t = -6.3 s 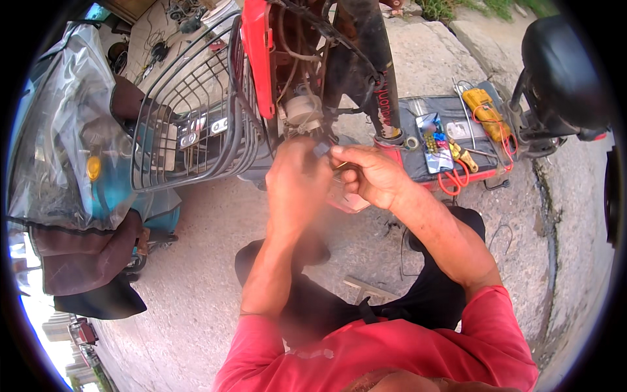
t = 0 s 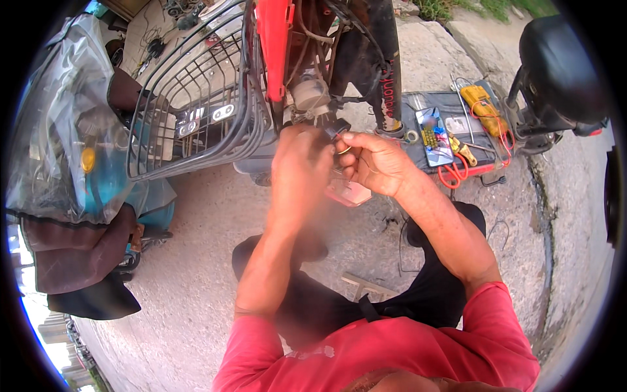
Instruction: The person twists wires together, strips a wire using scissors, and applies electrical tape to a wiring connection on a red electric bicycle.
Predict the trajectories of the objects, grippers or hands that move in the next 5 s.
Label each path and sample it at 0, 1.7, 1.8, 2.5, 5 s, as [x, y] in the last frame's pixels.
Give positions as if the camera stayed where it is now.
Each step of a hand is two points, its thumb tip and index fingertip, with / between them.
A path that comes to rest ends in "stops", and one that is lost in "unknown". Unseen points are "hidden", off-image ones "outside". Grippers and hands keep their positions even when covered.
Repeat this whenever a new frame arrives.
roll of black electrical tape: [336, 128] [312, 156] [311, 156] [318, 150] [354, 125]
left hand: [325, 148]/[315, 132] [317, 161]/[311, 143] [319, 160]/[313, 142] [321, 160]/[317, 138] [331, 140]/[326, 126]

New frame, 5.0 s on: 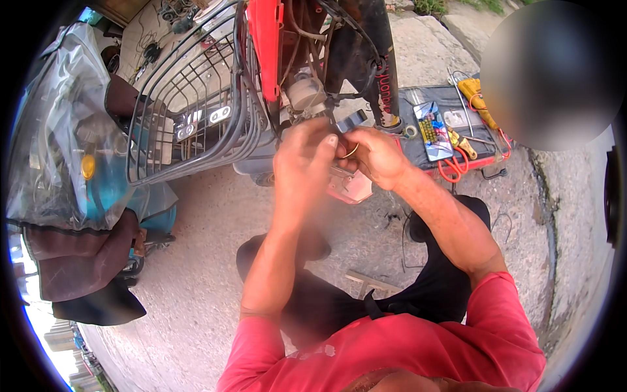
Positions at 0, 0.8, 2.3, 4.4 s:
roll of black electrical tape: [351, 122] [349, 122] hidden [306, 147]
left hand: [328, 138]/[322, 124] [325, 144]/[319, 126] [321, 145]/[323, 132] [314, 150]/[306, 135]
right hand: [347, 133]/[336, 141] [345, 128]/[334, 139] [337, 136]/[331, 124] [335, 132]/[324, 132]

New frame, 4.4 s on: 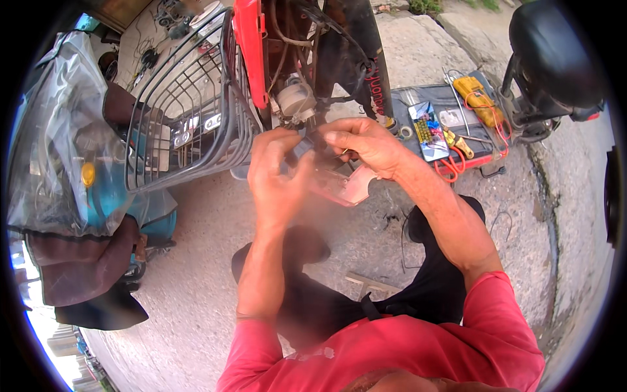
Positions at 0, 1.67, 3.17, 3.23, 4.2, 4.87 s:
roll of black electrical tape: [299, 152] [303, 150] [307, 151] [308, 150] [312, 149] [315, 148]
left hand: [307, 155]/[299, 140] [310, 156]/[301, 140] [316, 156]/[306, 140] [316, 156]/[306, 140] [318, 154]/[309, 138] [320, 153]/[312, 135]

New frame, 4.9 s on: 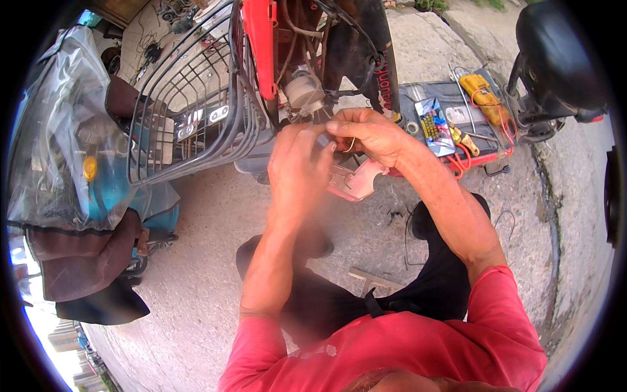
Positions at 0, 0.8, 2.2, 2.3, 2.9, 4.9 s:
left hand: [327, 146]/[320, 128] [330, 154]/[319, 136] [338, 146]/[323, 135] [335, 144]/[323, 137] [334, 146]/[322, 136] [347, 188]/[346, 176]

